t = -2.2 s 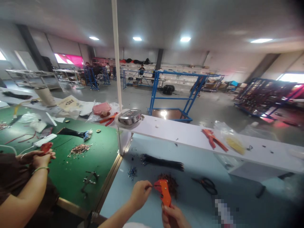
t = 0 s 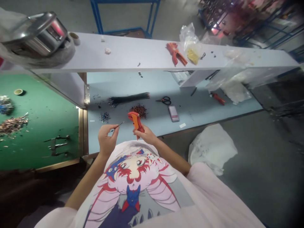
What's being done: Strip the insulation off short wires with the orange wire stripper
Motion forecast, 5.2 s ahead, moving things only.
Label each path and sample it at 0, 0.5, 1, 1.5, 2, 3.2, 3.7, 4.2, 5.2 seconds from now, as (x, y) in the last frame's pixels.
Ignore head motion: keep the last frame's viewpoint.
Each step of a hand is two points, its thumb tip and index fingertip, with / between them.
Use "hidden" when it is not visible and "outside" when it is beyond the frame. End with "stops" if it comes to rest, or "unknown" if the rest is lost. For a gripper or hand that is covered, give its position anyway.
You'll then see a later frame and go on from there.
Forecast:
orange wire stripper: (137, 122) (137, 126) (144, 127) (156, 125) (160, 121) (146, 130) stops
short black wire: (120, 124) (119, 123) (128, 124) (142, 123) (147, 119) (135, 119) (141, 120) (141, 125) (140, 130)
left hand: (117, 128)/(117, 126) (116, 126)/(116, 125) (126, 126)/(127, 125) (141, 125)/(142, 123) (146, 120)/(146, 119) (133, 120)/(134, 120) (139, 121)/(139, 122) (140, 125)/(140, 126) (139, 130)/(138, 132)
right hand: (135, 131)/(134, 128) (137, 135)/(133, 132) (148, 137)/(141, 135) (161, 135)/(154, 135) (163, 130)/(159, 131) (149, 132)/(148, 127) (146, 121)/(142, 119) (145, 126)/(144, 127) (148, 128)/(150, 129)

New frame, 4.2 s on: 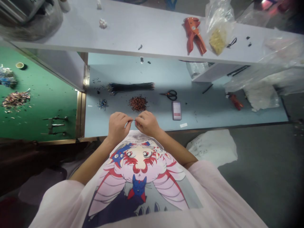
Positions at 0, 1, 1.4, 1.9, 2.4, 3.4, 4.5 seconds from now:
short black wire: (134, 120) (133, 125) (133, 124) (116, 113) (121, 114) (124, 123) hidden
left hand: (132, 121)/(132, 121) (131, 125)/(131, 126) (127, 124)/(127, 126) (110, 118)/(110, 118) (116, 120)/(116, 120) (124, 125)/(122, 127) unknown
right hand: (138, 122)/(137, 123) (142, 124)/(144, 125) (144, 123)/(147, 124) (143, 108)/(143, 109) (141, 104)/(137, 102) (164, 113)/(163, 111) (180, 108)/(178, 106)

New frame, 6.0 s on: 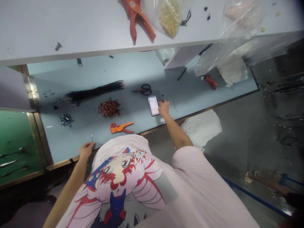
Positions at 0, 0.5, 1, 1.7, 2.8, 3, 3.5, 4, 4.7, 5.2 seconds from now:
orange wire stripper: (121, 128) (121, 128) (121, 128) (121, 128) (113, 126) (104, 132) (67, 162) (43, 169) (41, 170) (45, 171)
short black wire: (92, 139) (92, 139) (92, 139) (92, 138) (86, 132) (81, 131) (55, 151) (54, 147) (54, 148) (55, 150)
left hand: (95, 143)/(93, 146) (95, 143)/(93, 146) (95, 143)/(93, 146) (95, 143)/(93, 146) (90, 136)/(94, 134) (82, 138)/(87, 134) (52, 158)/(55, 151) (46, 157)/(52, 149) (47, 157)/(52, 150) (51, 157)/(55, 153)
right hand: (161, 107)/(158, 102) (162, 108)/(160, 103) (161, 114)/(158, 113) (163, 109)/(161, 103) (119, 134)/(117, 129) (113, 142)/(105, 134) (81, 168)/(79, 161) (63, 174)/(66, 167) (64, 172)/(69, 167) (67, 172)/(75, 168)

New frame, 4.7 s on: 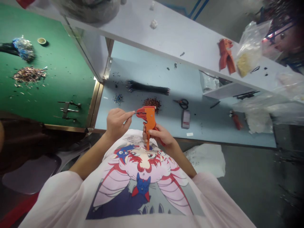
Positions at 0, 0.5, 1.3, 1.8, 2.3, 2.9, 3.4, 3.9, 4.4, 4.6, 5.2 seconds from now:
orange wire stripper: (150, 121) (151, 123) (151, 120) (144, 124) (144, 124) (144, 124) (144, 124) (142, 124) (121, 129) hidden hidden
short black wire: (138, 113) (137, 114) (134, 112) (133, 114) (139, 117) (124, 111) (113, 106) (125, 107) (130, 113) (128, 112) (138, 119)
left hand: (131, 117)/(135, 114) (133, 118)/(135, 116) (130, 115)/(132, 115) (131, 116)/(132, 116) (136, 119)/(136, 120) (102, 114)/(102, 117) (114, 113)/(112, 111) (126, 113)/(124, 112) (128, 116)/(129, 115) (125, 115)/(127, 114) (134, 121)/(138, 120)
right hand: (148, 132)/(145, 131) (148, 133)/(146, 134) (152, 128)/(146, 125) (146, 127)/(147, 121) (144, 119)/(141, 118) (162, 120)/(162, 122) (156, 114)/(156, 111) (147, 126)/(147, 123) (146, 117)/(137, 119) (146, 122)/(138, 120) (149, 131)/(140, 126)

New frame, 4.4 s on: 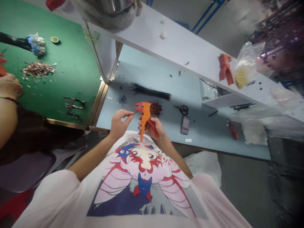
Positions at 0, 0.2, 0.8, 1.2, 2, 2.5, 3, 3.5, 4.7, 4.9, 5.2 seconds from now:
orange wire stripper: (146, 117) hidden hidden (163, 116) (163, 116) (159, 115) (145, 122) (146, 120) stops
short black wire: (135, 113) (134, 112) (143, 119) (146, 119) (147, 119) (141, 115) (129, 112) (130, 110) (142, 121) (144, 124) (145, 128)
left hand: (132, 116)/(133, 114) (131, 114)/(132, 114) (139, 121)/(142, 120) (141, 122)/(146, 121) (143, 121)/(146, 121) (138, 115)/(139, 114) (127, 113)/(127, 112) (130, 112)/(128, 113) (142, 124)/(142, 124) (141, 126)/(141, 125) (143, 131)/(142, 132)
right hand: (150, 119)/(141, 119) (150, 123)/(142, 120) (153, 131)/(144, 125) (155, 131)/(147, 127) (153, 127)/(151, 129) (154, 113)/(152, 116) (141, 130)/(142, 127) (146, 127)/(146, 121) (146, 122)/(145, 122) (147, 123)/(145, 124) (149, 125)/(147, 126)

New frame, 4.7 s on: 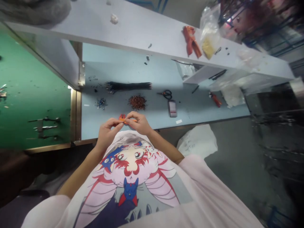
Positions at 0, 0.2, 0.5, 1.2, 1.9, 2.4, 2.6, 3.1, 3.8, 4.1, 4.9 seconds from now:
orange wire stripper: (122, 118) (122, 118) (122, 118) (122, 118) (122, 118) (122, 118) (122, 118) (122, 118) (127, 121) (133, 120) (134, 114)
short black wire: (123, 122) (126, 124) (127, 127) (123, 129) (125, 127) (126, 130) (126, 130) (125, 128) (119, 121) (115, 119) (128, 126)
left hand: (124, 124)/(124, 124) (124, 127)/(124, 125) (126, 132)/(125, 132) (124, 135)/(124, 137) (124, 131)/(123, 130) (126, 133)/(124, 135) (126, 133)/(124, 134) (124, 132)/(123, 133) (117, 125)/(116, 125) (116, 123)/(115, 122) (127, 129)/(128, 128)
right hand: (127, 121)/(126, 122) (128, 122)/(127, 123) (129, 124)/(128, 125) (128, 126)/(130, 128) (125, 127)/(128, 127) (127, 129)/(129, 130) (128, 129)/(128, 129) (126, 125)/(127, 126) (131, 127)/(131, 120) (133, 124)/(132, 121) (128, 124)/(129, 122)

